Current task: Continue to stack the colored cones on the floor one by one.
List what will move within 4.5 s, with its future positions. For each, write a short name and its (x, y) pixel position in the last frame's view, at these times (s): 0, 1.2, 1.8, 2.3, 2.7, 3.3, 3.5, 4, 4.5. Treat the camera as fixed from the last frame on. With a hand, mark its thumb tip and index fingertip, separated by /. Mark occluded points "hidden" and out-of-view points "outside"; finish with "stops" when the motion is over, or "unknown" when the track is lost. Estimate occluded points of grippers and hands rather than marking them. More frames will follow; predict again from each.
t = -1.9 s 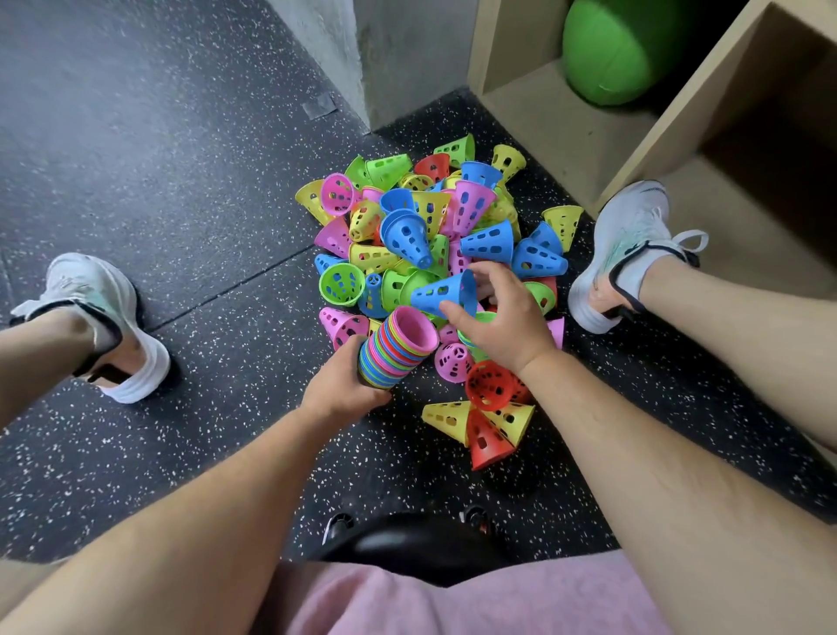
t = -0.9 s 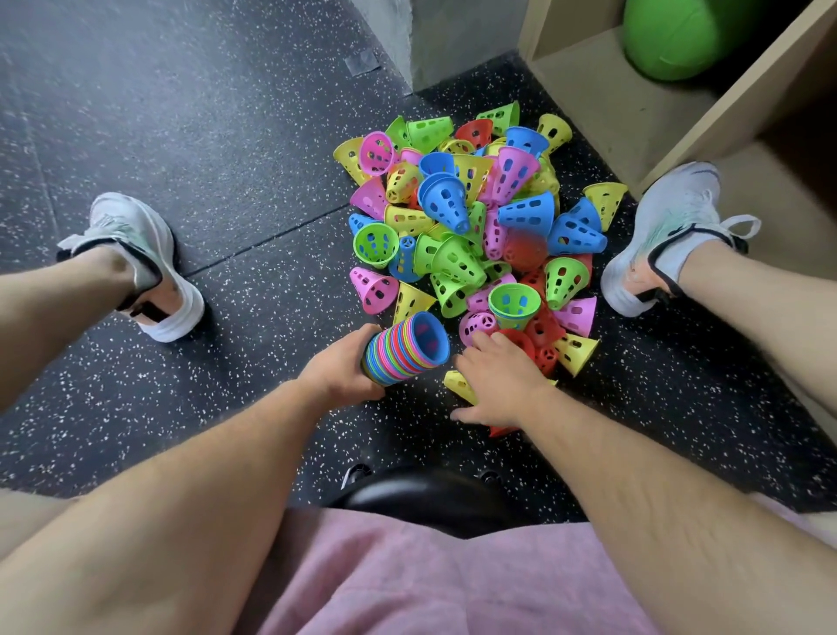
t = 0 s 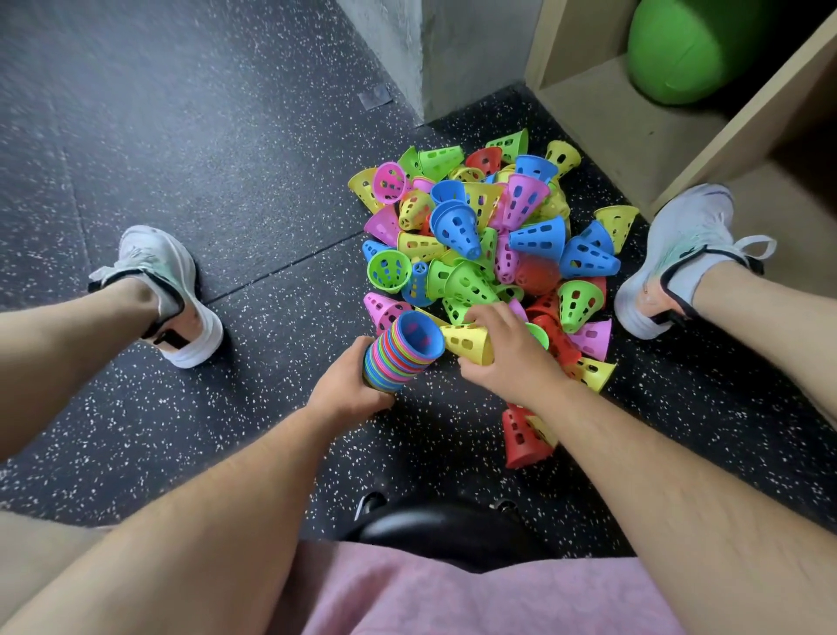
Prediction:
stack of colored cones: (399, 354) (349, 325) (343, 331) (354, 331) (355, 328) (350, 323) (344, 321) (346, 324) (357, 324)
yellow cone: (468, 343) (360, 304) (353, 309) (358, 311) (367, 303) hidden hidden hidden hidden
pink cone: (385, 310) (394, 316) (385, 299) (377, 287) (387, 262) (360, 295) (351, 292) (354, 295) (359, 292)
left hand: (392, 398)/(385, 355) (357, 363)/(336, 332) (354, 369)/(332, 337) (362, 373)/(343, 341) (361, 370)/(341, 338) (361, 363)/(339, 335) (358, 361)/(333, 336) (357, 364)/(334, 338) (366, 364)/(345, 336)
right hand: (459, 361)/(464, 319) (401, 330)/(399, 318) (391, 295)/(396, 289) (365, 275)/(395, 238) (406, 243)/(400, 221) (401, 282)/(389, 270) (388, 298)/(387, 275) (386, 273)/(393, 274) (393, 286)/(395, 280)

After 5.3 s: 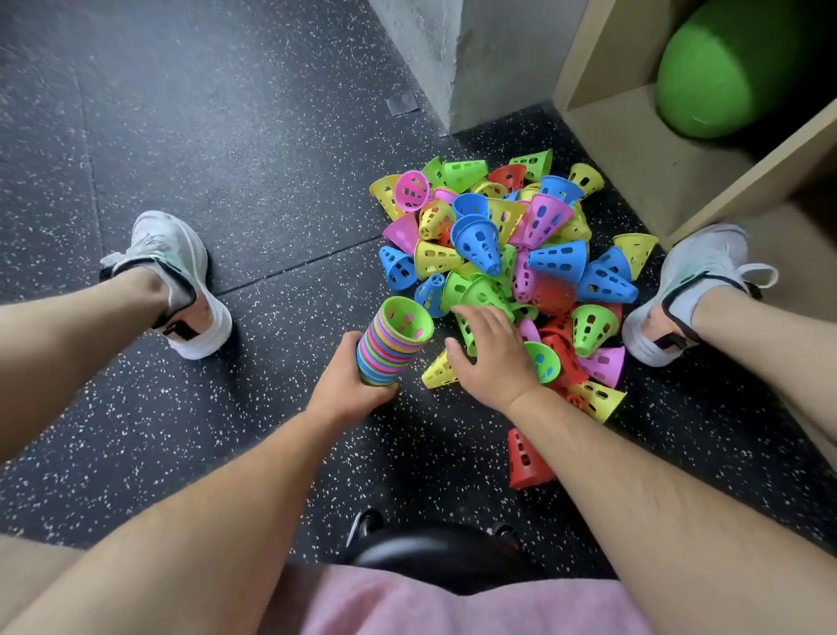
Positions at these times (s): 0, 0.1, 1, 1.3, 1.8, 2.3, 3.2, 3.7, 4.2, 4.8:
stack of colored cones: (391, 343) (392, 344) (378, 333) (369, 315) (350, 294) (341, 292) (377, 305) (407, 306) stops
green cone: (405, 319) (407, 321) (391, 305) hidden hidden hidden hidden hidden hidden hidden
yellow cone: (441, 371) (441, 371) (412, 257) (375, 283) (359, 267) (345, 264) hidden hidden hidden hidden
blue cone: (398, 267) (398, 267) (398, 267) (398, 267) (398, 267) (383, 253) (385, 276) (419, 285) stops
blue cone: (479, 245) (479, 245) (479, 245) (479, 245) (479, 245) (479, 245) (479, 245) (466, 238) (477, 241) (446, 231)
left hand: (396, 386)/(374, 348) (393, 387)/(373, 349) (385, 376)/(361, 345) (382, 360)/(355, 330) (366, 330)/(337, 302) (361, 329)/(332, 302) (393, 347)/(368, 315) (414, 350)/(393, 313) stops
right hand: (449, 338)/(455, 308) (452, 353)/(460, 328) (439, 270)/(437, 263) (400, 297)/(393, 281) (387, 284)/(377, 270) (381, 264)/(375, 254) (408, 292)/(395, 282) (463, 250)/(472, 208) (461, 246)/(483, 232) (433, 236)/(455, 248)

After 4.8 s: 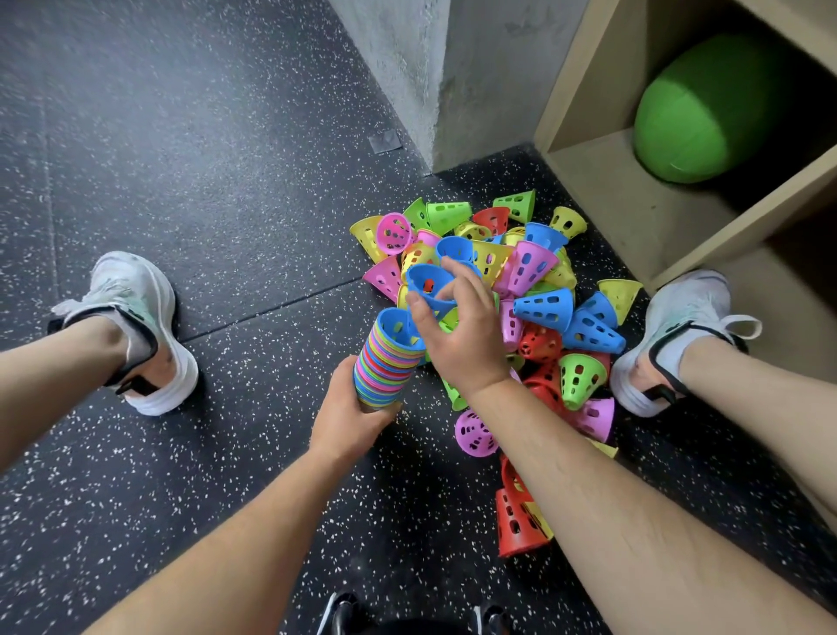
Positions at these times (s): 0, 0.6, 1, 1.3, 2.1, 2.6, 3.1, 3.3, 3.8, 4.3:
stack of colored cones: (388, 359) (398, 355) (398, 355) (400, 356) (433, 431) (463, 490) (454, 494) (450, 489) (430, 468) (416, 451)
blue cone: (429, 288) (416, 324) (415, 326) (418, 328) hidden hidden hidden hidden hidden hidden
blue cone: (452, 274) (452, 274) (449, 278) (455, 270) (467, 417) (504, 494) (496, 494) (491, 488) (467, 459) (449, 433)
red cone: (518, 525) (518, 525) (518, 525) (518, 525) (518, 525) (518, 525) (518, 525) (502, 525) (490, 512) (490, 518)
left hand: (397, 407)/(373, 367) (399, 402)/(378, 361) (398, 403)/(376, 360) (398, 405)/(378, 364) (411, 476)/(405, 420) (422, 535)/(439, 469) (416, 537)/(434, 467) (413, 534)/(428, 463) (398, 517)/(403, 457) (393, 514)/(385, 453)
right hand: (415, 296)/(439, 306) (448, 279)/(460, 264) (436, 288)/(462, 254) (439, 280)/(466, 248) (519, 402)/(515, 395) (556, 496)/(605, 505) (496, 552)/(530, 471) (487, 552)/(517, 492) (492, 490)/(502, 480) (494, 477)/(501, 480)

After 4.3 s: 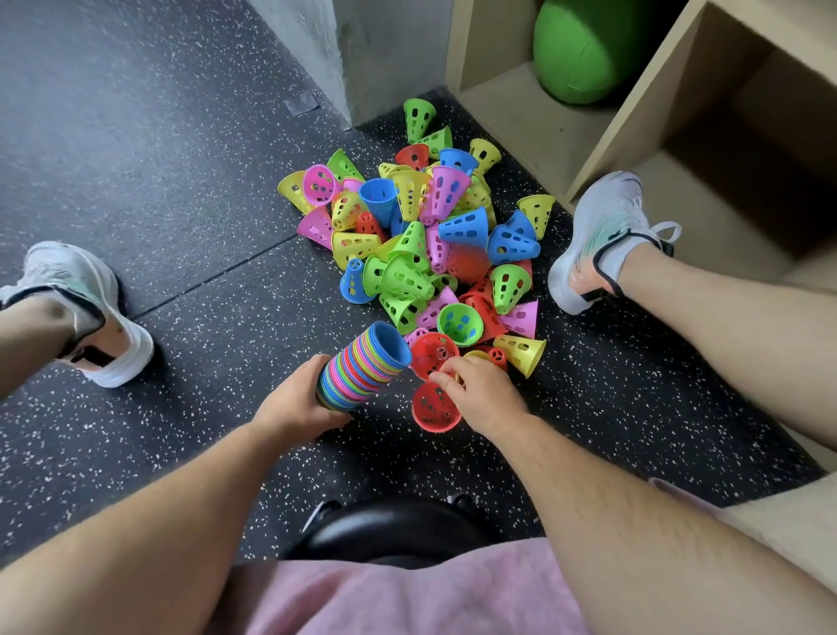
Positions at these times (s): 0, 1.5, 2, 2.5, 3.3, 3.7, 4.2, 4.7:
stack of colored cones: (364, 367) (319, 336) (296, 332) (258, 338) (302, 326) (315, 327) (301, 337) (304, 334)
blue cone: (390, 344) (336, 308) hidden hidden hidden hidden hidden hidden
yellow cone: (479, 356) (340, 275) (306, 297) (261, 300) (309, 291) hidden hidden hidden
red cone: (435, 407) (344, 341) (344, 341) (344, 341) (344, 341) (344, 341) (349, 357) (350, 265)
red cone: (433, 355) (433, 355) (433, 355) (299, 336) (330, 264) (326, 291) (315, 306) (318, 302)
left hand: (349, 419)/(338, 375) (321, 385)/(298, 350) (307, 378)/(280, 349) (274, 383)/(241, 358) (306, 375)/(285, 343) (319, 378)/(299, 343) (304, 387)/(281, 352) (302, 388)/(283, 354)
right hand: (433, 372)/(442, 378) (366, 273)/(364, 260) (355, 306)/(349, 293) (309, 338)/(306, 328) (354, 248)/(342, 239) (332, 286)/(334, 278) (355, 380)/(353, 361) (348, 283)/(382, 253)

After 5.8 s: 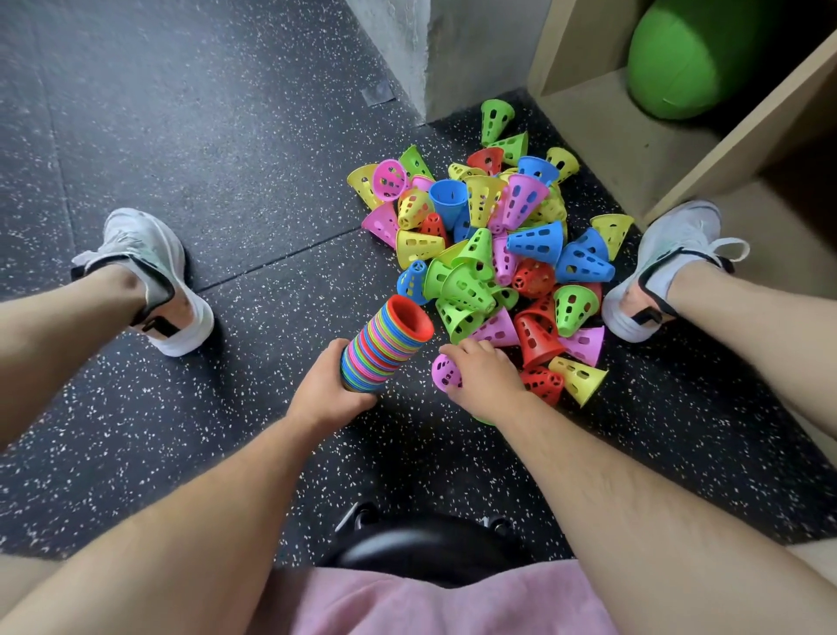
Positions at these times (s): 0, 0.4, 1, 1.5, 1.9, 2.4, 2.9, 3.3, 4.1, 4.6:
stack of colored cones: (385, 344) (372, 339) (373, 335) (377, 334) (386, 334) (433, 386) (408, 365) (401, 350) (470, 363) (487, 378)
red cone: (409, 318) (393, 311) (387, 301) (397, 303) hidden hidden hidden hidden hidden hidden
pink cone: (447, 372) (431, 342) (416, 288) (424, 266) (409, 305) (470, 375) (441, 345) (430, 326) hidden hidden
nested green and blue cones: (473, 378) (473, 378) (473, 378) (473, 378) (473, 378) (502, 402) (501, 363) (501, 296) (517, 349) (542, 369)
left hand: (372, 398)/(359, 358) (362, 394)/(349, 355) (367, 390)/(353, 353) (368, 389)/(355, 352) (377, 387)/(366, 348) (397, 428)/(405, 377) (381, 414)/(379, 369) (380, 402)/(373, 360) (435, 412)/(435, 364) (444, 421)/(450, 373)
right hand: (449, 384)/(444, 347) (428, 354)/(442, 329) (408, 297)/(405, 248) (416, 273)/(446, 259) (416, 342)/(426, 309) (497, 427)/(496, 423) (472, 388)/(498, 339) (484, 301)/(518, 263) (579, 361)/(587, 360) (590, 385)/(595, 388)

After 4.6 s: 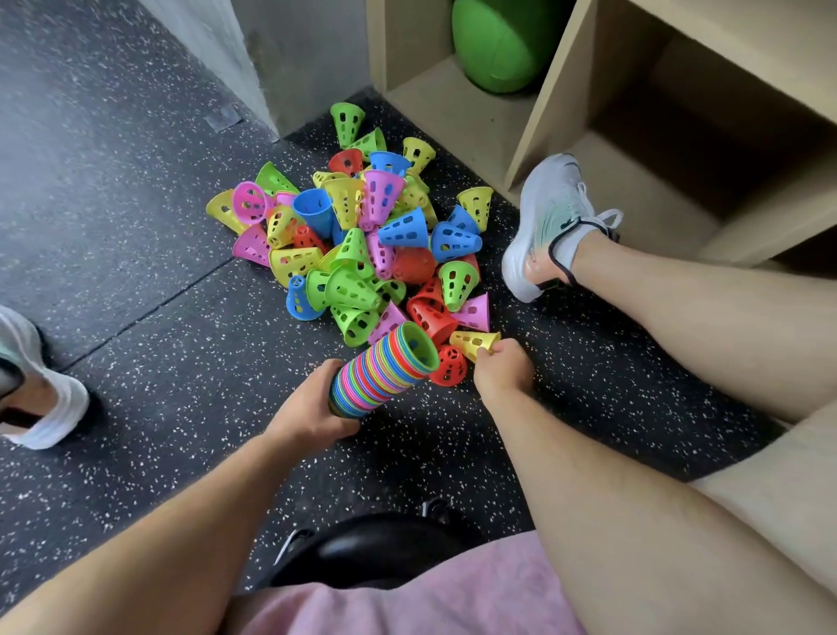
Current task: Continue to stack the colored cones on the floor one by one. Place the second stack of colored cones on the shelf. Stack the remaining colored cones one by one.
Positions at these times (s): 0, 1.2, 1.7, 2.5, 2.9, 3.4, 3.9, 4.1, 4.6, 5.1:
stack of colored cones: (383, 371) (353, 252) outside hidden hidden hidden hidden hidden hidden hidden
yellow cone: (475, 344) (375, 201) hidden hidden hidden hidden hidden hidden hidden hidden
left hand: (357, 424)/(351, 376) (363, 327)/(339, 285) outside unknown
right hand: (484, 349)/(491, 350) (406, 252)/(377, 203) unknown

